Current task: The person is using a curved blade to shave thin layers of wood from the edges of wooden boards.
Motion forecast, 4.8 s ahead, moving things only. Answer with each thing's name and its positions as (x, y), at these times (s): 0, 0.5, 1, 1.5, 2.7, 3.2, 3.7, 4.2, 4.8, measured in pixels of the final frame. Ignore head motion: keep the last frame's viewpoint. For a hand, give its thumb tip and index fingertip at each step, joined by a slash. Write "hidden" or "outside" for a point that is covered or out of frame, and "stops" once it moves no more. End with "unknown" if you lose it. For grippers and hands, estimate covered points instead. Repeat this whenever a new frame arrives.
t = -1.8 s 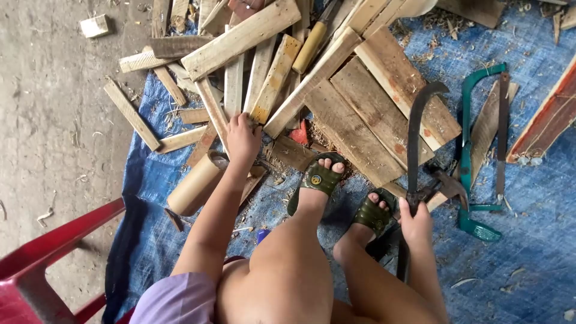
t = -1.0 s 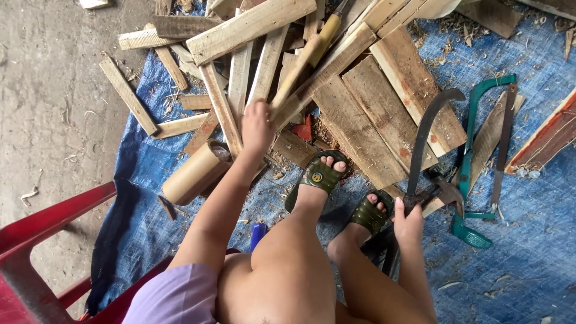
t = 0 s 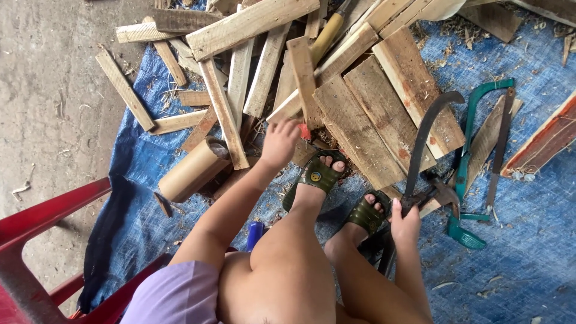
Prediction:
short wooden board: (286, 81) (286, 81) (286, 81) (308, 86) (303, 77) (296, 67) (278, 62) (302, 107) (403, 124)
yellow-stained wooden slat: (304, 81) (304, 81) (311, 86) (332, 69) stops
long pale wooden slat: (326, 72) (326, 72) (332, 72) (350, 61) (357, 51) (357, 51) (357, 51) (357, 51) hidden
narrow pale wooden slat: hidden hidden hidden hidden hidden (299, 66) (284, 74) (307, 124) (289, 110)
left hand: (297, 135)/(300, 132) (284, 96)/(275, 92) (294, 99)/(279, 95) (294, 122)/(286, 114) (310, 90)/(294, 91) (291, 93)/(282, 86) (285, 84)/(270, 78) (298, 129)/(284, 119) (348, 130)/(354, 115)

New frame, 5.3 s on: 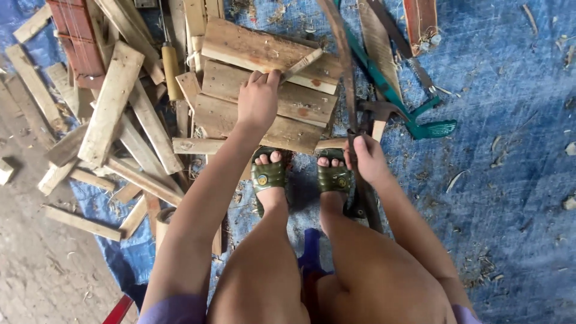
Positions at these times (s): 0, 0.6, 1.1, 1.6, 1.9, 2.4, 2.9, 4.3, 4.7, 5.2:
curved billhook blade: (349, 81) (323, 89) (322, 83) (327, 62) (317, 80) (346, 64) (322, 82) (321, 92) (322, 88) (321, 83)
right hand: (359, 135)/(344, 147) (341, 129)/(337, 149) (337, 125)/(339, 151) (340, 123)/(338, 142) (327, 122)/(329, 157) (349, 122)/(343, 151) (334, 118)/(327, 145) (344, 156)/(356, 154) (337, 152)/(345, 163) (342, 142)/(348, 159)

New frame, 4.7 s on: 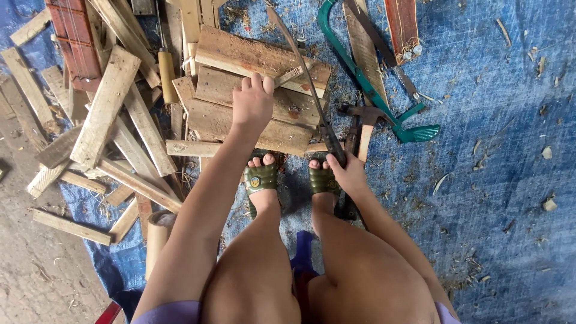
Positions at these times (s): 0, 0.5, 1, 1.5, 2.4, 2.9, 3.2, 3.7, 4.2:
curved billhook blade: (313, 92) (312, 86) (311, 84) (307, 75) (314, 57) (307, 80) (317, 60) (310, 77) (327, 87)
right hand: (328, 153)/(335, 164) (332, 143)/(338, 159) (334, 145)/(342, 161) (335, 143)/(341, 155) (336, 144)/(337, 159) (330, 141)/(340, 151) (341, 142)/(342, 155) (333, 142)/(333, 166) (326, 147)/(342, 153)

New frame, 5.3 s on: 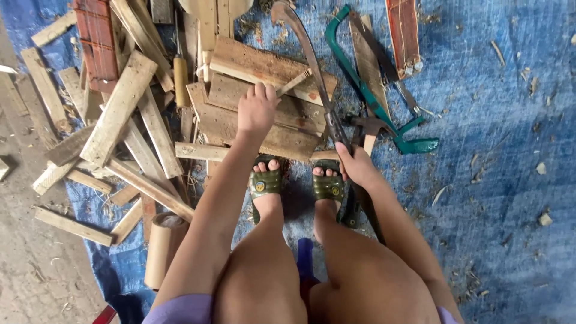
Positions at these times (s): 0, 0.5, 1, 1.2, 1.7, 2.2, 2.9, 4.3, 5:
curved billhook blade: (320, 79) (336, 95) (322, 78) (364, 68) (322, 86) (369, 63) (347, 69) (321, 76) (324, 95)
right hand: (337, 143)/(340, 173) (338, 144)/(344, 161) (342, 149)/(342, 172) (357, 143)/(354, 162) (341, 149)/(344, 174) (364, 137)/(356, 164) (354, 143)/(352, 160) (342, 145)/(344, 159) (345, 153)/(339, 177)

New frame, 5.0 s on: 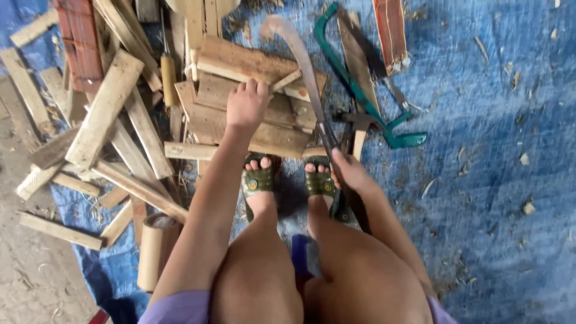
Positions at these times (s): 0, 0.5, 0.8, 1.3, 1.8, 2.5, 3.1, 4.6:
curved billhook blade: (312, 92) (324, 82) (309, 84) (325, 76) (310, 89) (312, 87) (310, 89) (326, 69)
right hand: (335, 149)/(329, 172) (331, 146)/(336, 160) (330, 146)/(334, 156) (338, 145)/(342, 148) (334, 147)/(332, 166) (333, 144)/(332, 167) (330, 151)/(340, 159) (345, 143)/(349, 142)

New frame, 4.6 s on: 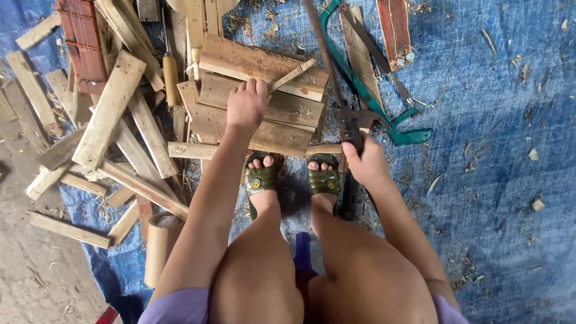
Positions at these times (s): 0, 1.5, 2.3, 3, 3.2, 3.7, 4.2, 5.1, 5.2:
curved billhook blade: (328, 67) (314, 86) (312, 95) (316, 90) (315, 93) (336, 98) (337, 78) (317, 91) (322, 90)
right hand: (348, 143)/(352, 142) (341, 141)/(336, 168) (334, 148)/(342, 166) (337, 152)/(346, 171) (339, 148)/(341, 172) (342, 150)/(345, 172) (353, 150)/(350, 166) (348, 150)/(349, 168) (347, 152)/(346, 170)

